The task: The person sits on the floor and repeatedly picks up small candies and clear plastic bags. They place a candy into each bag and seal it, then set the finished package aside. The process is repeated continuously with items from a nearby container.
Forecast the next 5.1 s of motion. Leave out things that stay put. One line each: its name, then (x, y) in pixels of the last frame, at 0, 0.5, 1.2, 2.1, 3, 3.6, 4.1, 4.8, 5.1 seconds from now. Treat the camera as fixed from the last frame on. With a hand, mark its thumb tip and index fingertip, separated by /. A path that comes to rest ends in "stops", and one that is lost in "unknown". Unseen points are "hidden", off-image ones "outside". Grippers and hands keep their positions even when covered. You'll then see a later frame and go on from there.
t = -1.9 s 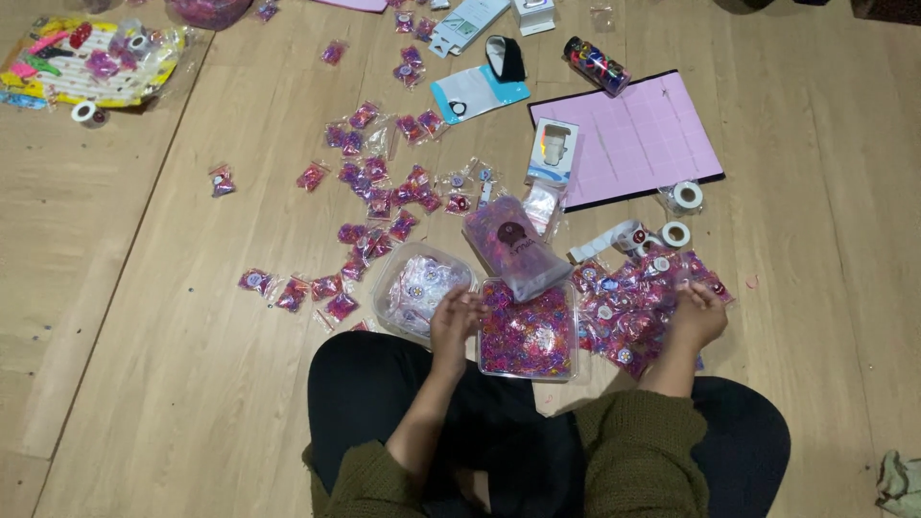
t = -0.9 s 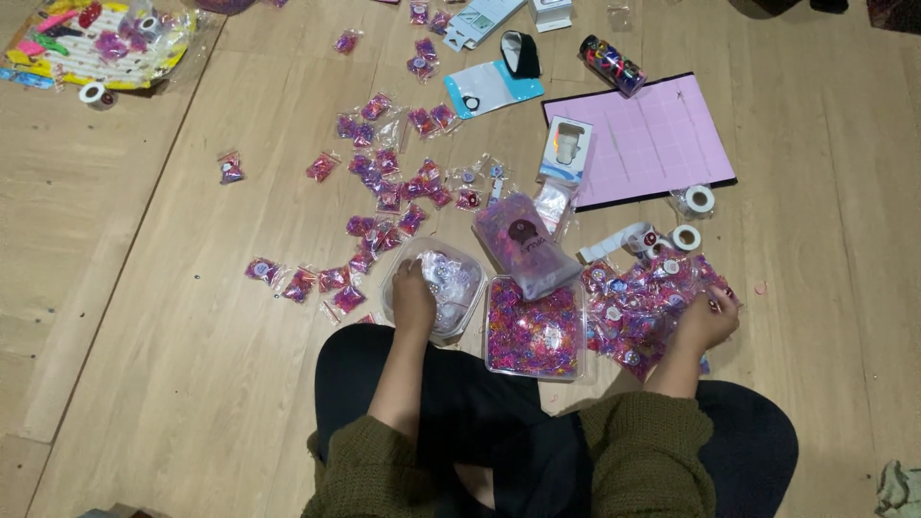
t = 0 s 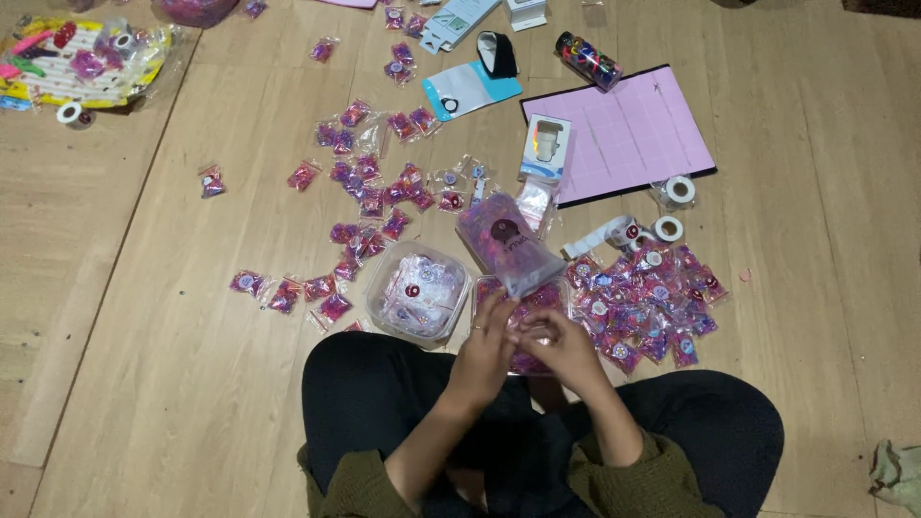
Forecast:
small clear zip bag with round sticker: (514, 325) (518, 338) (515, 339) (509, 331) (503, 333) (499, 328) (492, 330) (498, 331) (499, 330)
left hand: (514, 336)/(518, 302) (524, 353)/(519, 323) (528, 357)/(524, 319) (514, 341)/(509, 308) (510, 341)/(507, 308) (510, 334)/(500, 305) (511, 332)/(496, 303) (520, 338)/(507, 307) (516, 335)/(506, 305)
right hand: (519, 344)/(521, 316) (531, 343)/(527, 326) (522, 339)/(519, 331) (503, 338)/(506, 326) (507, 333)/(502, 324) (525, 319)/(524, 316) (522, 351)/(519, 337) (515, 343)/(513, 350) (525, 340)/(516, 330)

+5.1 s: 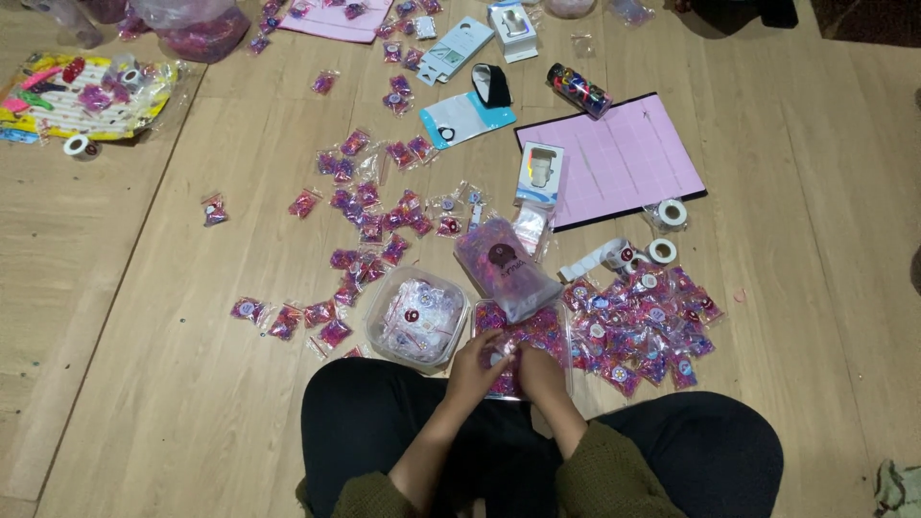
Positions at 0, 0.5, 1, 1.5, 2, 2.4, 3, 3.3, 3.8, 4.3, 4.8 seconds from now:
right hand: (524, 366)/(515, 355) (512, 378)/(512, 372) (533, 348)/(529, 340) (516, 348)/(511, 339) (511, 357)/(511, 347) (513, 350)/(513, 341) (512, 343)/(508, 346) (518, 328)/(517, 334) (523, 377)/(521, 369) (533, 349)/(529, 345) (520, 356)/(516, 352)

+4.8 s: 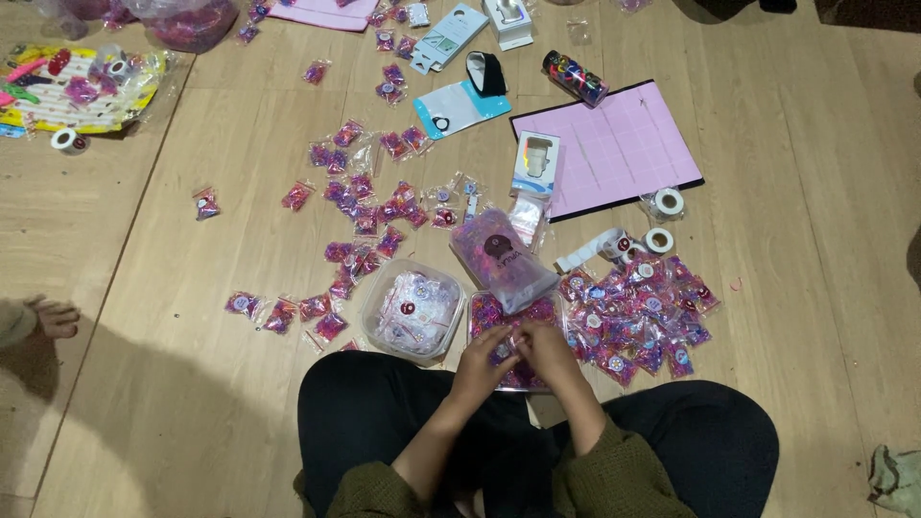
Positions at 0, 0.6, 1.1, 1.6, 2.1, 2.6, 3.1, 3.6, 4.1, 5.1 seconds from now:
left hand: (516, 360)/(512, 329) (520, 359)/(512, 328) (519, 359)/(512, 329) (519, 359)/(512, 329) (519, 359)/(513, 329) (521, 357)/(513, 328) (515, 358)/(510, 328) (519, 352)/(507, 320) (501, 338)/(498, 313) (517, 360)/(507, 318)

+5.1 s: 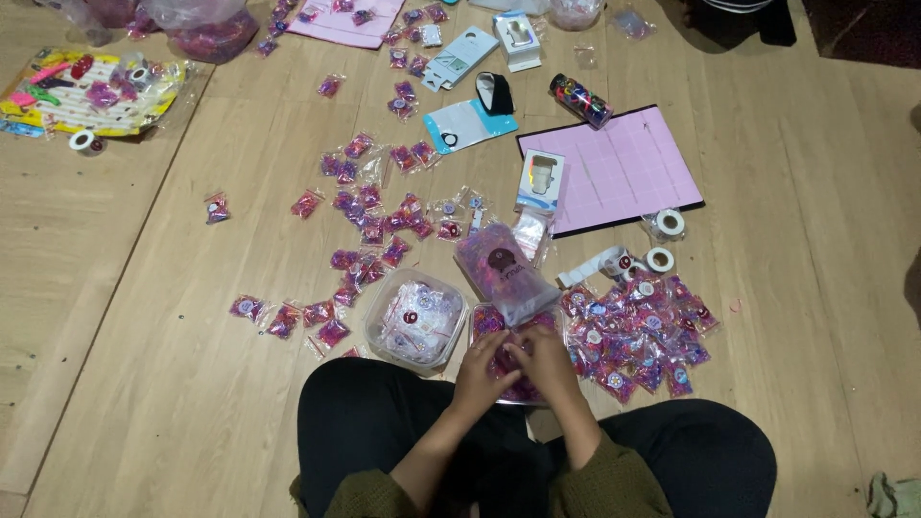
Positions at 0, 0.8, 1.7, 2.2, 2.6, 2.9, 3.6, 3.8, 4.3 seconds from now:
left hand: (518, 374)/(509, 332) (507, 368)/(506, 332) (510, 348)/(502, 330) (512, 352)/(502, 325) (510, 353)/(505, 329) (520, 363)/(516, 334) (522, 367)/(517, 339) (521, 366)/(517, 338) (522, 367)/(523, 348)
right hand: (506, 349)/(514, 348) (500, 351)/(505, 349) (514, 377)/(514, 371) (526, 373)/(518, 368) (536, 351)/(537, 338) (538, 343)/(534, 334) (524, 356)/(525, 346) (528, 358)/(526, 351) (531, 354)/(528, 350)

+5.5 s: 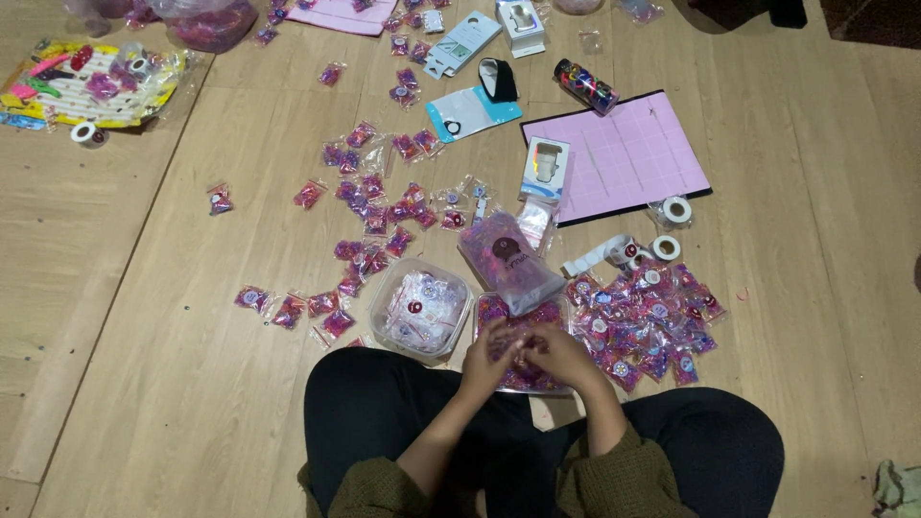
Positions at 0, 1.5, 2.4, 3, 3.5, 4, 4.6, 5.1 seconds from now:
left hand: (520, 346)/(505, 319) (516, 339)/(511, 329) (522, 360)/(518, 326) (526, 354)/(512, 319) (524, 351)/(513, 321) (522, 350)/(517, 323) (524, 354)/(518, 327) (519, 361)/(520, 333)
right hand: (525, 357)/(519, 343) (525, 338)/(526, 335) (516, 345)/(515, 349) (532, 346)/(529, 347) (524, 366)/(526, 368) (526, 363)/(529, 362) (545, 339)/(544, 330) (527, 350)/(523, 339)

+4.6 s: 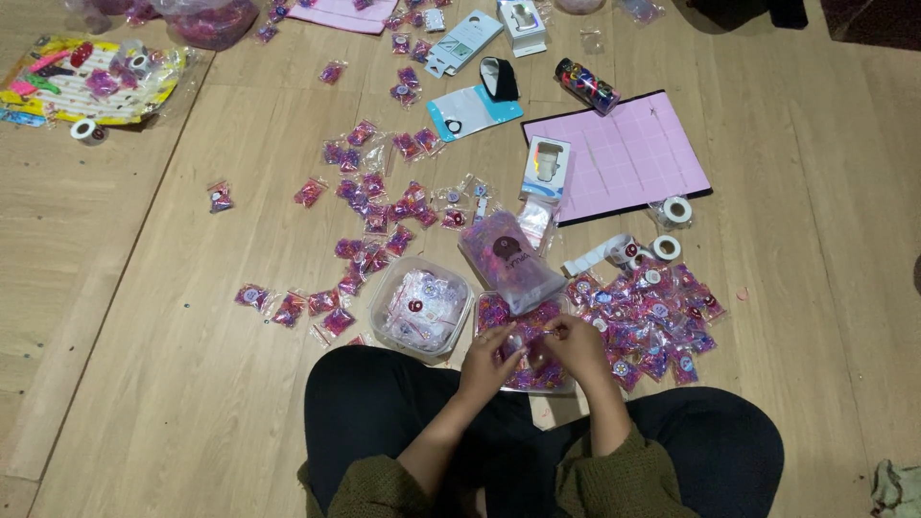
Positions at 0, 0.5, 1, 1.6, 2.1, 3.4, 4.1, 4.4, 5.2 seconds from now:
right hand: (545, 338)/(544, 330) (526, 349)/(523, 338) (527, 350)/(525, 341) (525, 349)/(523, 342) (531, 340)/(525, 337) (533, 352)/(533, 349) (527, 365)/(526, 367) (536, 353)/(533, 356) (512, 344)/(514, 339)

